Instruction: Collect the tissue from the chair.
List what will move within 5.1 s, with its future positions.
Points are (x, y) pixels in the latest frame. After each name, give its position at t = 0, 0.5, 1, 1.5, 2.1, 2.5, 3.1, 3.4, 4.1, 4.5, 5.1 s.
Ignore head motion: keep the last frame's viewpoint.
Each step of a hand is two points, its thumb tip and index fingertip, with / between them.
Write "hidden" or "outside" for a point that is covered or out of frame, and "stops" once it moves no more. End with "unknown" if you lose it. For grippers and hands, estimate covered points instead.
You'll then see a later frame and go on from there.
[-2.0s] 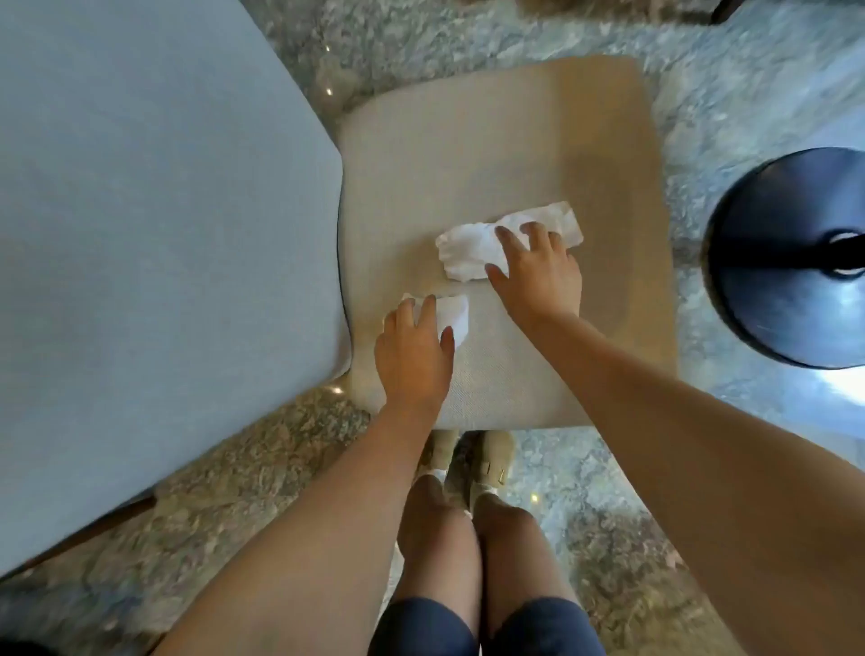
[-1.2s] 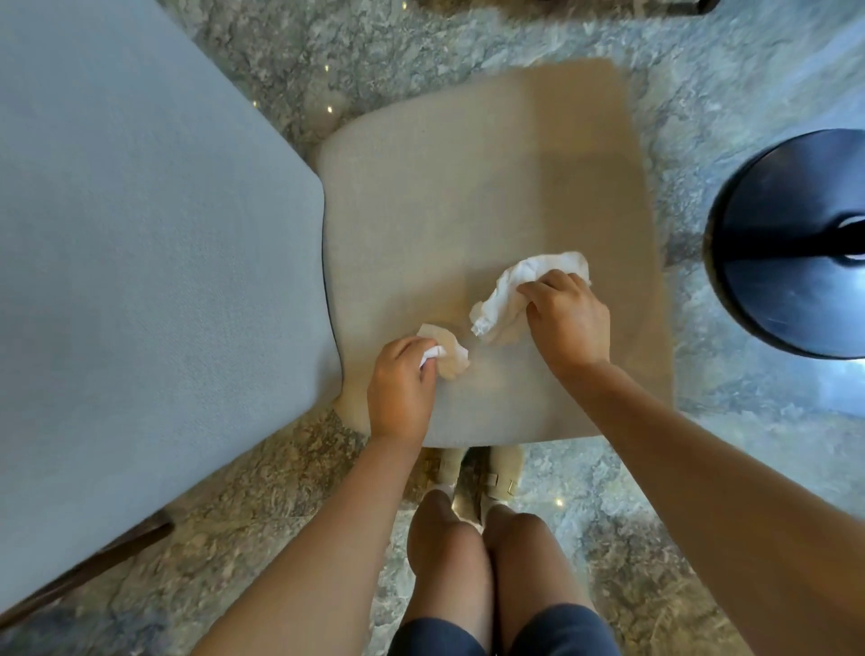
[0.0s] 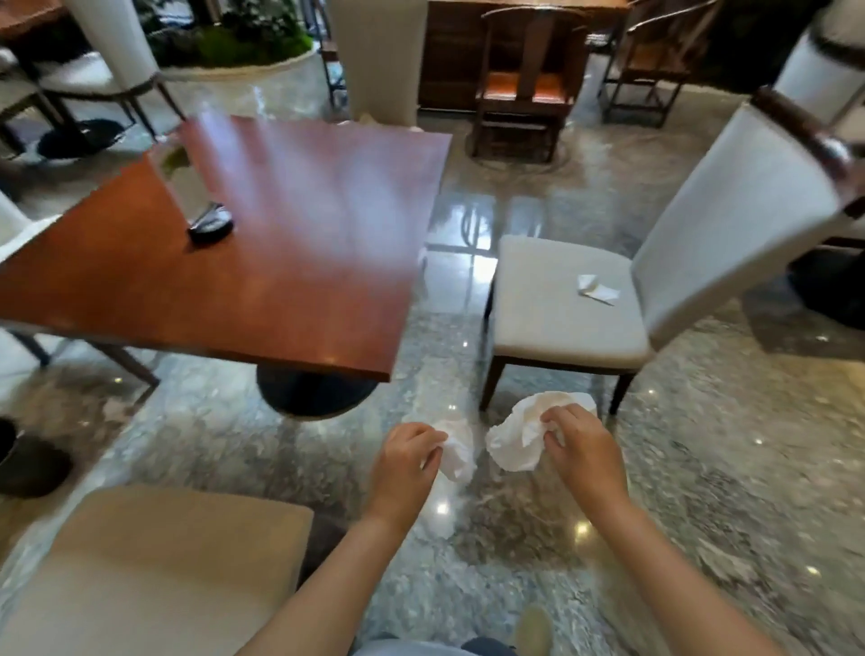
small white tissue: (454, 450) (590, 365) hidden hidden hidden hidden hidden hidden hidden hidden hidden
large crumpled white tissue: (530, 427) (668, 358) (648, 245) (632, 220) (633, 214) (603, 242) (562, 279) (565, 279) (644, 260) (736, 294) outside
folded white tissue: (596, 289) (596, 289) (596, 289) (596, 289) (596, 289) (596, 289) (592, 286) (594, 288) (710, 250) (821, 289) outside
left hand: (435, 451)/(442, 441) (578, 362)/(580, 356) (628, 249)/(634, 248) (628, 211)/(606, 195) (620, 210)/(629, 195) (591, 249)/(590, 236) (554, 285)/(555, 273) (556, 285)/(558, 272) (636, 260)/(640, 251) (731, 288)/(733, 280) outside
right hand: (549, 439)/(545, 431) (688, 360)/(685, 355) (655, 245)/(656, 229) (636, 224)/(634, 216) (634, 206)/(630, 201) (621, 246)/(620, 239) (603, 296)/(590, 288) (602, 290)/(599, 293) (724, 262)/(718, 260) (836, 307)/(830, 302) outside

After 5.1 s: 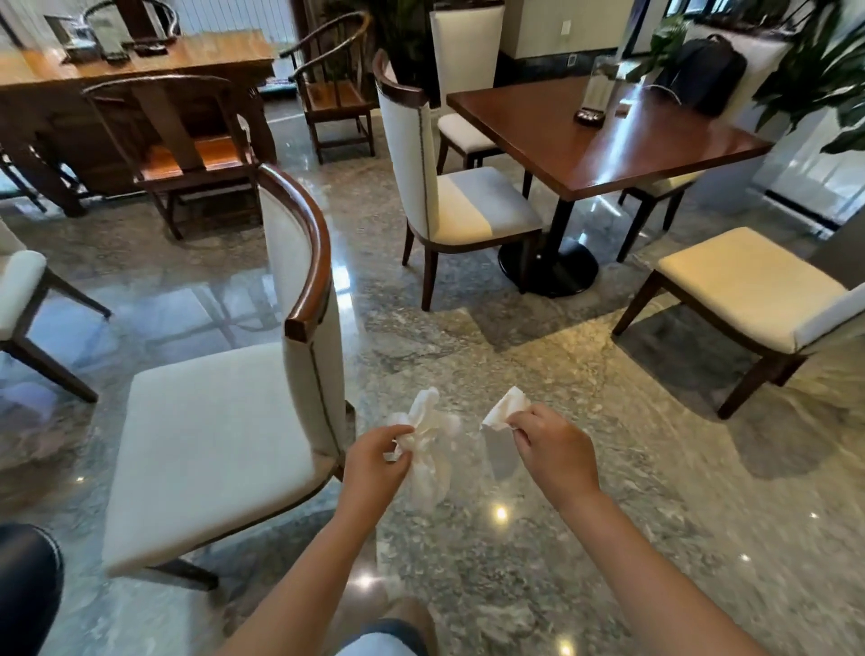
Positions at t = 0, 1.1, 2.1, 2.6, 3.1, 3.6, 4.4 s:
large crumpled white tissue: (427, 444) (410, 206) (253, 160) (164, 154) (41, 168) outside outside
folded white tissue: (506, 413) (433, 181) (263, 132) (162, 122) (43, 138) outside outside
left hand: (411, 445)/(416, 424) (401, 209)/(399, 200) (249, 166)/(245, 159) (160, 157)/(150, 155) (42, 172)/(30, 170) outside outside
right hand: (518, 425)/(511, 419) (439, 182)/(443, 186) (271, 133)/(272, 137) (164, 122)/(166, 128) (49, 136)/(50, 141) outside outside

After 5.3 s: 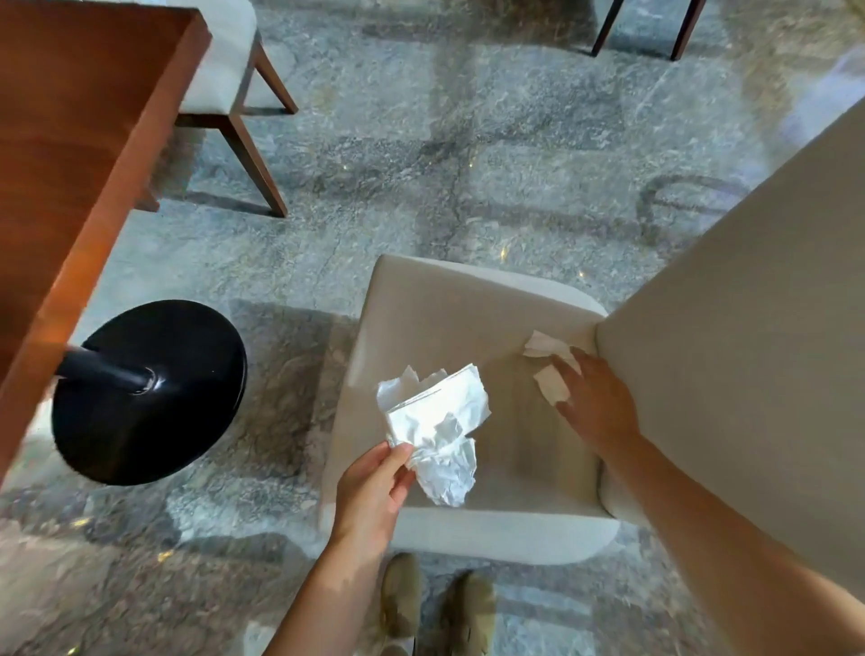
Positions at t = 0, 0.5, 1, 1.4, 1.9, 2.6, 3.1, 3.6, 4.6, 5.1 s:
large crumpled white tissue: (438, 440) (429, 456) (449, 473) (482, 559) outside outside outside outside outside outside
folded white tissue: (441, 404) (432, 428) (453, 446) (495, 510) outside outside outside outside outside outside
crumpled white tissue: (551, 365) (547, 360) (543, 383) (597, 451) outside outside outside outside outside outside
left hand: (409, 449)/(413, 440) (408, 465)/(416, 456) (423, 484)/(430, 474) (444, 572)/(446, 565) outside outside outside outside outside outside
right hand: (559, 402)/(559, 355) (547, 388)/(543, 374) (546, 407)/(540, 402) (643, 550)/(638, 548) outside outside outside outside outside outside

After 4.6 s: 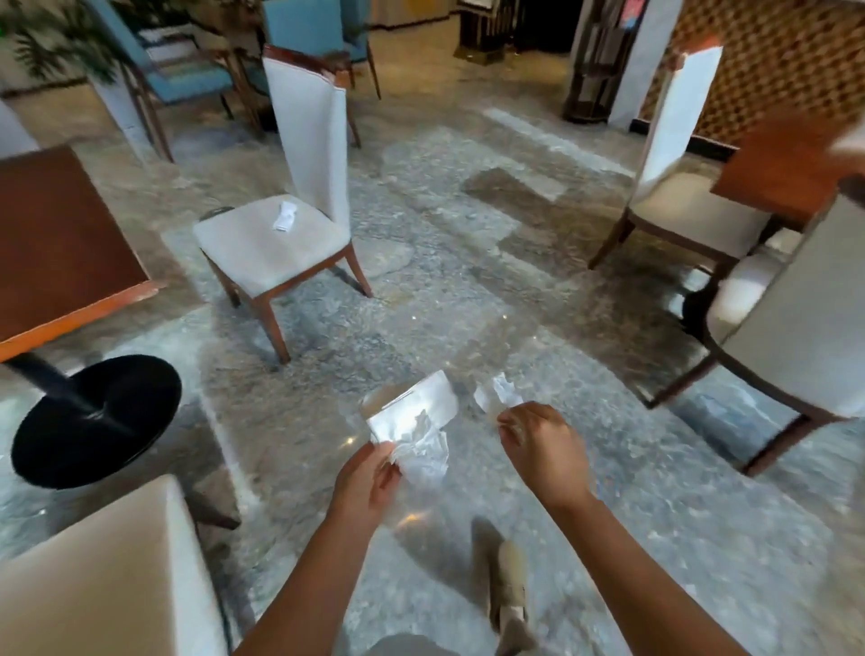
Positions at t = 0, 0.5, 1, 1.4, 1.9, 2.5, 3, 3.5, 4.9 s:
large crumpled white tissue: (412, 433) (368, 299) (294, 206) (272, 194) (243, 188) (251, 226) (254, 224) (245, 171) (393, 115)
folded white tissue: (414, 407) (368, 283) (294, 193) hidden hidden hidden hidden hidden hidden
crumpled white tissue: (497, 395) (417, 246) (338, 165) (300, 144) (270, 155) (284, 208) (285, 209) (273, 155) (420, 96)
folded white tissue: (285, 216) (285, 216) (285, 216) (285, 216) (285, 216) (281, 225) (283, 221) (273, 166) (419, 106)
left hand: (392, 446)/(395, 438) (363, 313)/(361, 308) (290, 219)/(287, 212) (269, 200)/(266, 198) (241, 193)/(237, 189) (248, 229)/(245, 227) (253, 228)/(249, 224) (243, 180)/(240, 173) (387, 120)/(387, 114)
right hand: (509, 427)/(504, 426) (429, 264)/(426, 259) (349, 180)/(348, 177) (308, 151)/(308, 152) (275, 159)/(275, 162) (285, 223)/(285, 218) (294, 219)/(289, 217) (282, 161)/(277, 160) (428, 99)/(423, 96)

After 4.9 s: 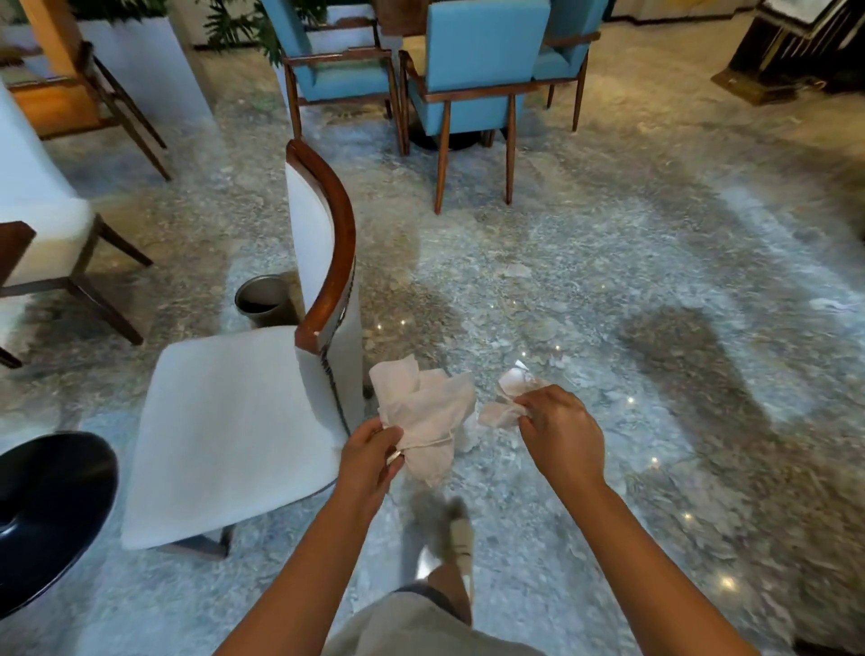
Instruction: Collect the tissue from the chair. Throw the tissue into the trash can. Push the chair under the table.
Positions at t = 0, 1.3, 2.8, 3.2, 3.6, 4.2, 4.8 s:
large crumpled white tissue: (423, 415) (364, 206) (245, 273) (263, 315) (274, 306) stops
crumpled white tissue: (511, 392) (395, 139) (247, 240) (256, 283) hidden hidden hidden
folded white tissue: (499, 414) (399, 146) (253, 241) (263, 284) hidden hidden hidden
left hand: (402, 427)/(403, 419) (367, 193)/(367, 187) (241, 255)/(235, 257) (259, 296)/(255, 296) (270, 284)/(252, 284) (180, 163)/(172, 172) (170, 107)/(156, 114)
right hand: (527, 413)/(520, 395) (408, 142)/(399, 139) (252, 235)/(249, 237) (265, 278)/(260, 281) (264, 274)/(258, 278) (182, 151)/(171, 155) (174, 102)/(155, 100)

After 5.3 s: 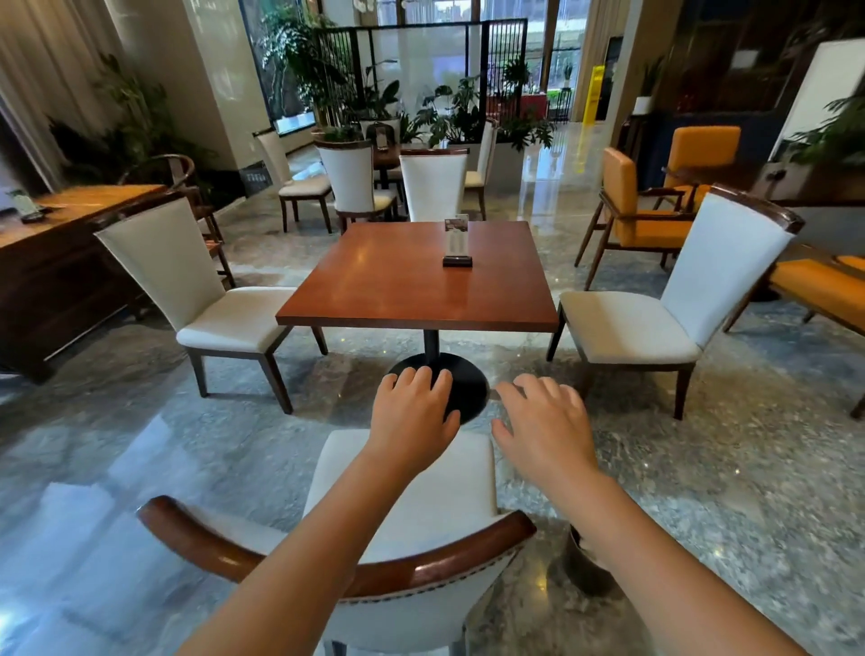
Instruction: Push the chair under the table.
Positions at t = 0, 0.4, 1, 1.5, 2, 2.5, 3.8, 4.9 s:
white chair with wooden trim: (392, 555) (392, 555) (391, 552) (389, 549) (389, 495) (405, 439) (399, 366) (389, 358)
left hand: (455, 402)/(442, 374) (347, 531)/(333, 481) (237, 611)/(249, 547) (255, 543)/(268, 506) (292, 453)/(298, 432) (345, 380)/(347, 363) (364, 327)/(365, 316) (561, 395)/(549, 384)
right hand: (494, 409)/(498, 382) (410, 518)/(422, 474) (349, 613)/(362, 548) (372, 588)/(385, 549) (390, 489)/(400, 461) (413, 388)/(422, 371) (421, 330)/(430, 320) (605, 410)/(617, 401)

